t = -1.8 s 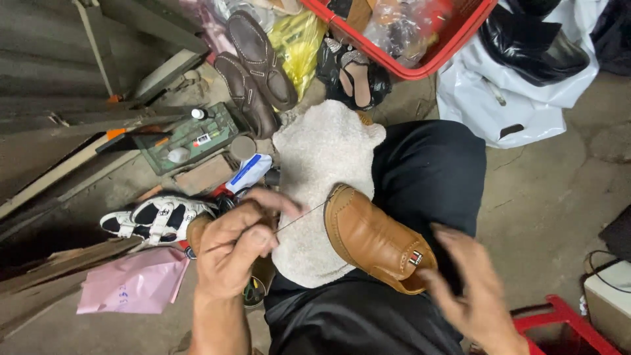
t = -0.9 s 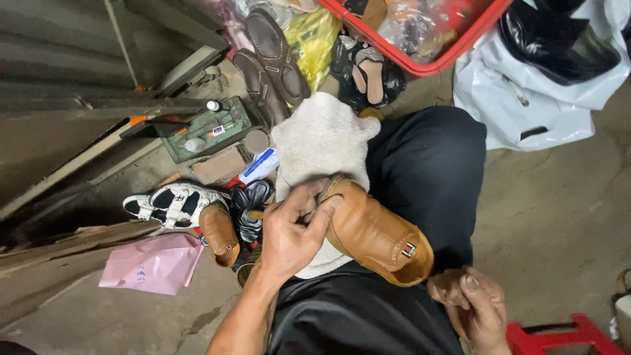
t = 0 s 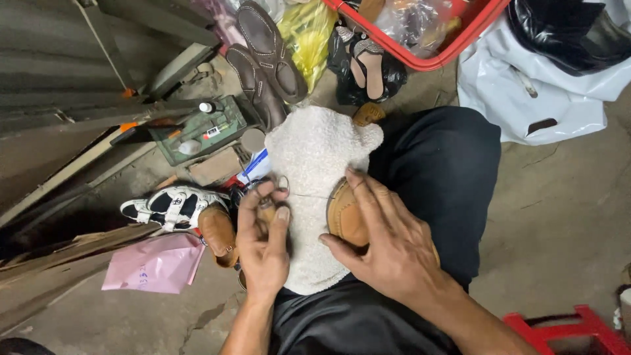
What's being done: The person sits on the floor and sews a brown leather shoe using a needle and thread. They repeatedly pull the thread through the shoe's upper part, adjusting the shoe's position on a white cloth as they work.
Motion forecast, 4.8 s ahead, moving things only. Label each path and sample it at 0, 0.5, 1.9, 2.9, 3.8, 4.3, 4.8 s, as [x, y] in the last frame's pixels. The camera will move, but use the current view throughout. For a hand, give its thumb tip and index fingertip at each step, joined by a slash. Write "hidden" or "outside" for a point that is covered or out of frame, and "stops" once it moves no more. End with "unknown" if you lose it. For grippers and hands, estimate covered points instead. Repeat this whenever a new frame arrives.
tan leather loafer: [375, 229] [377, 227] [370, 235] [353, 227] [364, 246] [372, 251] [361, 247]
stitching awl needle: [266, 209] [302, 225] [305, 215] [311, 213] [290, 218] [298, 222] [297, 225]
dark sewing thread: [308, 196] [294, 191] stops
left hand: [280, 211]/[265, 184] [282, 256]/[296, 229] [266, 248]/[301, 220] [234, 249]/[283, 240] [260, 230]/[289, 223] [272, 235]/[291, 220] [279, 240]/[295, 224]
right hand: [324, 238]/[348, 170] [338, 239]/[348, 171] [346, 221]/[344, 187] [327, 201]/[326, 181] [551, 313]/[530, 310] [447, 279]/[448, 259] outside/[450, 350]

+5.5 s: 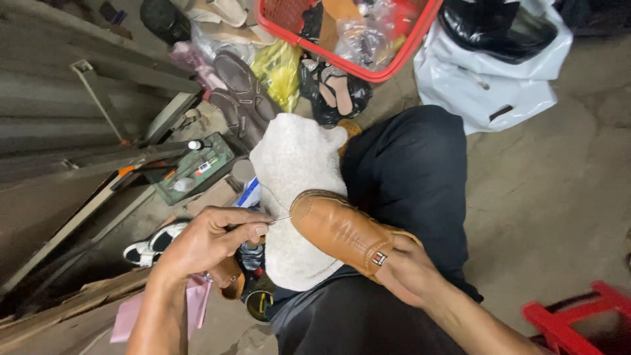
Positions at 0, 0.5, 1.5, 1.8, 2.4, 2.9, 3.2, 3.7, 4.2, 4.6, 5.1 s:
tan leather loafer: [350, 235] [348, 232] [359, 232] [363, 229] [357, 230] [361, 228] [351, 231] [355, 226] stops
stitching awl needle: [271, 221] [276, 210] [289, 215] [301, 206] [267, 209] [257, 221] [262, 234] [241, 229] [266, 217] [265, 232] [257, 234]
dark sewing thread: [274, 199] [273, 193] [283, 196] [291, 193] [284, 195] [288, 191] [279, 193] [284, 188] [293, 193] [284, 189] [295, 198]
left hand: [263, 230]/[275, 222] [269, 218]/[284, 212] [276, 228]/[287, 219] [305, 215]/[295, 215] [302, 230]/[273, 163] [287, 232]/[269, 182] [284, 225]/[279, 203] [247, 210]/[252, 210] [291, 208]/[283, 183] [297, 221]/[303, 217] [280, 218]/[279, 214]
right hand: [366, 251]/[352, 237] [328, 216]/[313, 206] [367, 230]/[349, 223] [401, 243]/[404, 257] [379, 255]/[402, 265] [420, 244]/[420, 214] [302, 245]/[300, 191] [309, 232]/[302, 181] stops

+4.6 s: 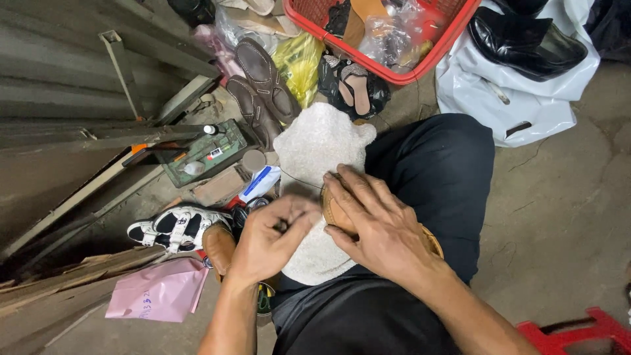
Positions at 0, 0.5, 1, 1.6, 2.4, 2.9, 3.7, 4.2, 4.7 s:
stitching awl needle: [282, 225] [272, 225] [284, 216] [298, 247] hidden hidden hidden hidden [299, 229]
dark sewing thread: [304, 183] [311, 194] [309, 193] [306, 185] [299, 214] [301, 188] [289, 187] [297, 183] [294, 181]
left hand: [316, 217]/[321, 213] [297, 212]/[296, 208] [309, 202]/[314, 204] [310, 239]/[311, 241] [173, 272]/[185, 304] [345, 216]/[309, 230] [313, 199]/[311, 222] [311, 221]/[300, 229] [307, 196]/[302, 188]
right hand: [326, 229]/[327, 176] [329, 230]/[328, 177] [328, 229]/[327, 177] [329, 227]/[329, 175] [338, 236]/[342, 178] [488, 316]/[481, 332] [434, 214]/[434, 196] [319, 229]/[314, 177] [323, 230]/[315, 173]

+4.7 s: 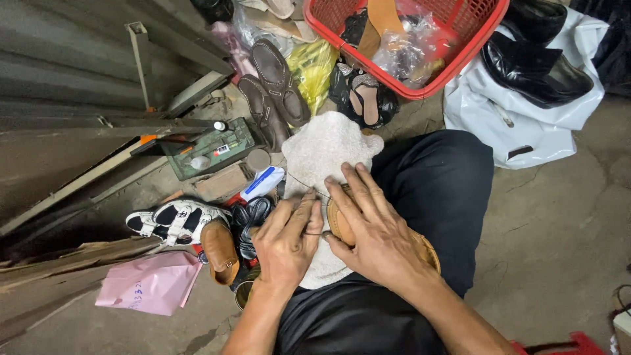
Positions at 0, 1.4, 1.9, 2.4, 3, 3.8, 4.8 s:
tan leather loafer: [377, 237] [390, 237] [398, 234] [402, 237] [388, 226] [384, 221] [382, 223]
stitching awl needle: [308, 234] [272, 235] [325, 216] [326, 221] [327, 228] [290, 228] [334, 219]
dark sewing thread: [306, 185] [317, 201] [332, 211] [335, 214] [300, 205] [314, 200] [314, 200]
left hand: [317, 202]/[313, 193] [299, 225]/[288, 199] [354, 214]/[330, 179] [311, 226]/[310, 244] [351, 219]/[338, 215] [304, 231]/[298, 206] [314, 246]/[331, 220]
right hand: [329, 236]/[327, 179] [433, 259]/[429, 214] [476, 271]/[503, 298] [508, 298]/[510, 285] [487, 259]/[482, 283] [347, 242]/[376, 181] [356, 233]/[365, 176]

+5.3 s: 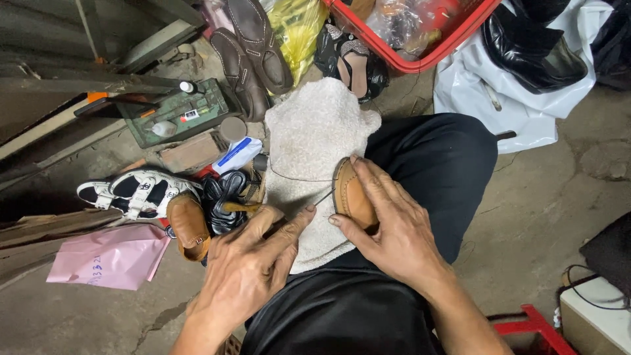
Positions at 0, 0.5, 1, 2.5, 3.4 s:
tan leather loafer: [371, 212] [358, 220] [341, 206] [397, 241] [386, 237]
stitching awl needle: [314, 205] [298, 200] [304, 194] [310, 202] [295, 196]
left hand: [291, 240]/[310, 208] [272, 227]/[296, 208] [247, 226]/[304, 196] [293, 217]/[304, 211] [286, 204]/[294, 198]
right hand: [335, 220]/[353, 157] [343, 216]/[355, 166] [324, 198]/[332, 163] [426, 264]/[427, 262] [381, 265]/[367, 249]

